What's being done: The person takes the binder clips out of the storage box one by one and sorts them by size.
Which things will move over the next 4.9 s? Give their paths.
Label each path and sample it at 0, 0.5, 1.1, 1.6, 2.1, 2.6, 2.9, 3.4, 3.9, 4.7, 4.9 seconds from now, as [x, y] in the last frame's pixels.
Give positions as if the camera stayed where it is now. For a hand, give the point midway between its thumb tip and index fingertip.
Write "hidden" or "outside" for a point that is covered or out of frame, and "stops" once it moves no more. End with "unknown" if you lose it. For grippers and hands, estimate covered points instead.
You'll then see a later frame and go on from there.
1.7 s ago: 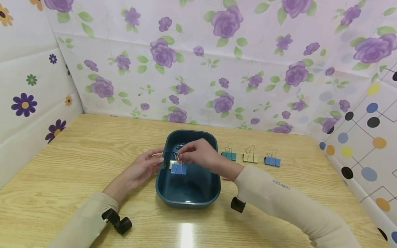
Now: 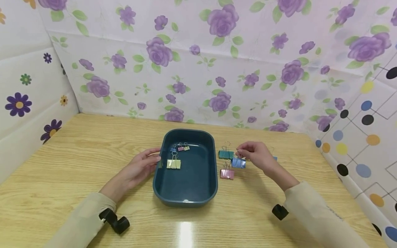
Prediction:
large blue binder clip: [239, 163] [247, 174] [249, 175] stops
right hand: [235, 150] [244, 160] [245, 162] [246, 161] [247, 146] [233, 137] [223, 131] [195, 121] [179, 128] [171, 146] [171, 149]

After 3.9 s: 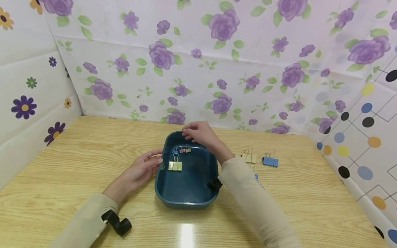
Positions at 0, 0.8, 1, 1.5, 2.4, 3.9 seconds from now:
large yellow binder clip: [175, 165] [175, 165] [175, 165] [176, 165] [177, 151] [243, 152]
right hand: [181, 130] [173, 148] [173, 151] [174, 153] [175, 140] [236, 141]

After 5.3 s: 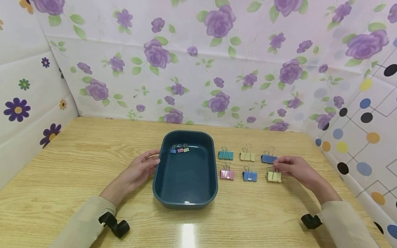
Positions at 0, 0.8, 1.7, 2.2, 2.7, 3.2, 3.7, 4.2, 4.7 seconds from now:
right hand: [269, 163] [270, 162] [249, 132] [228, 118] [204, 114] [187, 124] [183, 135] [183, 140] [184, 145]

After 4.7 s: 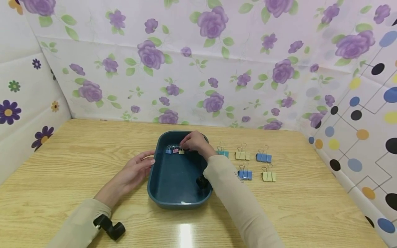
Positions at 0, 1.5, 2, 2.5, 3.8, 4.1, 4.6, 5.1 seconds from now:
small yellow binder clip: [182, 152] [177, 148] [177, 143] [179, 141] [205, 158] [211, 161] [221, 169] [224, 185]
right hand: [179, 145] [176, 142] [175, 137] [175, 135] [201, 151] [207, 153] [216, 161] [219, 177]

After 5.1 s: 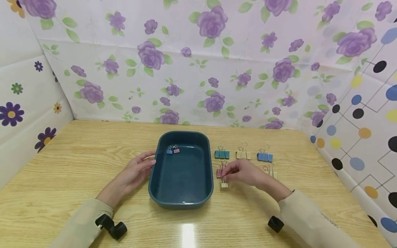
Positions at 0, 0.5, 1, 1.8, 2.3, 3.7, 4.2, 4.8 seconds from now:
small yellow binder clip: [225, 185] [223, 193] stops
right hand: [220, 177] [219, 184] [221, 186] [221, 160] [214, 136] [175, 124] [172, 136] [174, 142]

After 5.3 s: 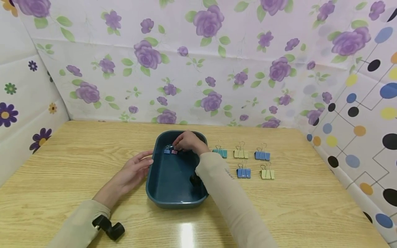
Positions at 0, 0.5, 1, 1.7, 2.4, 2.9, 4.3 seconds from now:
small pink binder clip: [174, 152] [174, 152] [172, 144] [181, 138] [196, 153] [213, 162] [248, 192]
right hand: [173, 146] [172, 146] [169, 138] [178, 132] [192, 147] [211, 155] [243, 183]

